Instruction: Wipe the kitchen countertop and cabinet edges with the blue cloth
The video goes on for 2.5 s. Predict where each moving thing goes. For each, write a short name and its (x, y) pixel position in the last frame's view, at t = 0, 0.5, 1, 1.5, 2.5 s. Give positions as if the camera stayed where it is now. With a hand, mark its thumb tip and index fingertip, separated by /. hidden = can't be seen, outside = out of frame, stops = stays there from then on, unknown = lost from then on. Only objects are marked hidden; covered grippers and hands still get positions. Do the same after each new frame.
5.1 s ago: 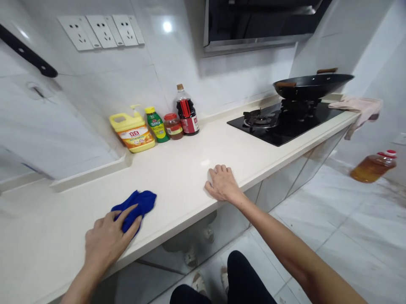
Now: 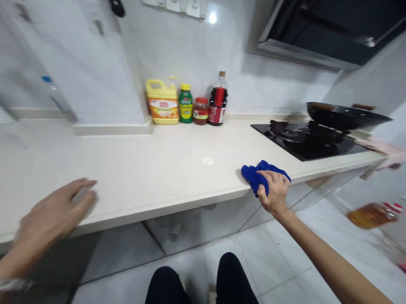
blue cloth: (263, 176) (120, 209) (168, 204) (222, 216) (202, 224)
left hand: (91, 190)/(87, 184) (74, 187)/(92, 190) (89, 190)/(92, 187) (86, 196)/(94, 189) (84, 198)/(91, 189)
right hand: (258, 184)/(256, 172) (108, 239)/(99, 211) (170, 227)/(150, 232) (230, 216)/(216, 225) (207, 227)/(198, 227)

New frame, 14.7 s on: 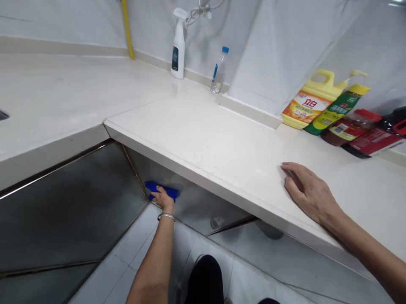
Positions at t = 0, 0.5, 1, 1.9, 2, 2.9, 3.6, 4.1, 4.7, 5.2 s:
blue cloth: (162, 191) (218, 205) (201, 196) (168, 179) (186, 194) (208, 218) (232, 228) (221, 229) (181, 220) (162, 266)
left hand: (157, 186)/(154, 189) (220, 203)/(204, 198) unknown
right hand: (287, 180)/(281, 168) (286, 177)/(278, 167) (288, 179)/(278, 171) (288, 178)/(279, 167) (287, 178)/(279, 167) (289, 176)/(280, 169) (288, 176)/(279, 168) (288, 177)/(280, 168) (289, 174)/(280, 166) (288, 199)/(273, 191)

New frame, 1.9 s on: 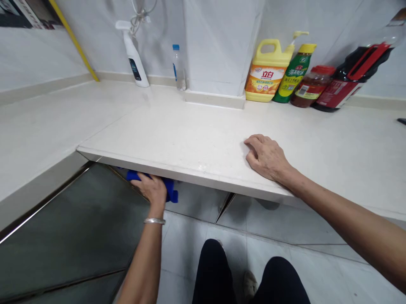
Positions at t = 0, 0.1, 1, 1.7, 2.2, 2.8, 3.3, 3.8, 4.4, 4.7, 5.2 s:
blue cloth: (154, 184) (172, 192) (194, 206) (216, 209) (209, 213) (171, 214) (145, 250) (200, 288) (342, 221) (392, 259) outside
left hand: (151, 174)/(144, 173) (170, 181)/(162, 177) (197, 188)/(189, 185) (220, 198)/(212, 190) (211, 200)/(203, 190) (156, 205)/(171, 204) (119, 257)/(129, 214) (156, 255)/(172, 220) (269, 214)/(214, 161) (240, 167)/(234, 133) outside
right hand: (251, 153)/(244, 145) (250, 153)/(244, 146) (251, 151)/(245, 147) (250, 151)/(245, 146) (250, 152)/(245, 146) (251, 149)/(244, 144) (246, 171)/(234, 168) (226, 280)/(240, 283) unknown

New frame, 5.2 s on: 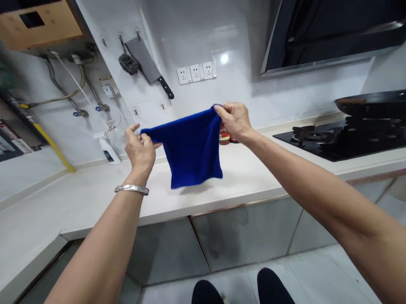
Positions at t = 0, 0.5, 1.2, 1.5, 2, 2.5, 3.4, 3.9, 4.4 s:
blue cloth: (192, 149) (202, 190) (223, 175) (207, 181) (102, 211) (108, 209) (211, 174) (173, 168) (188, 172)
left hand: (146, 140)/(141, 129) (171, 185)/(169, 181) (235, 182)/(233, 174) (215, 187)/(216, 179) (120, 206)/(118, 201) (132, 204)/(130, 198) (217, 179)/(219, 173) (180, 169)/(181, 165) unknown
right hand: (213, 109)/(219, 123) (221, 172)/(222, 174) (242, 175)/(240, 170) (246, 171)/(241, 169) stops

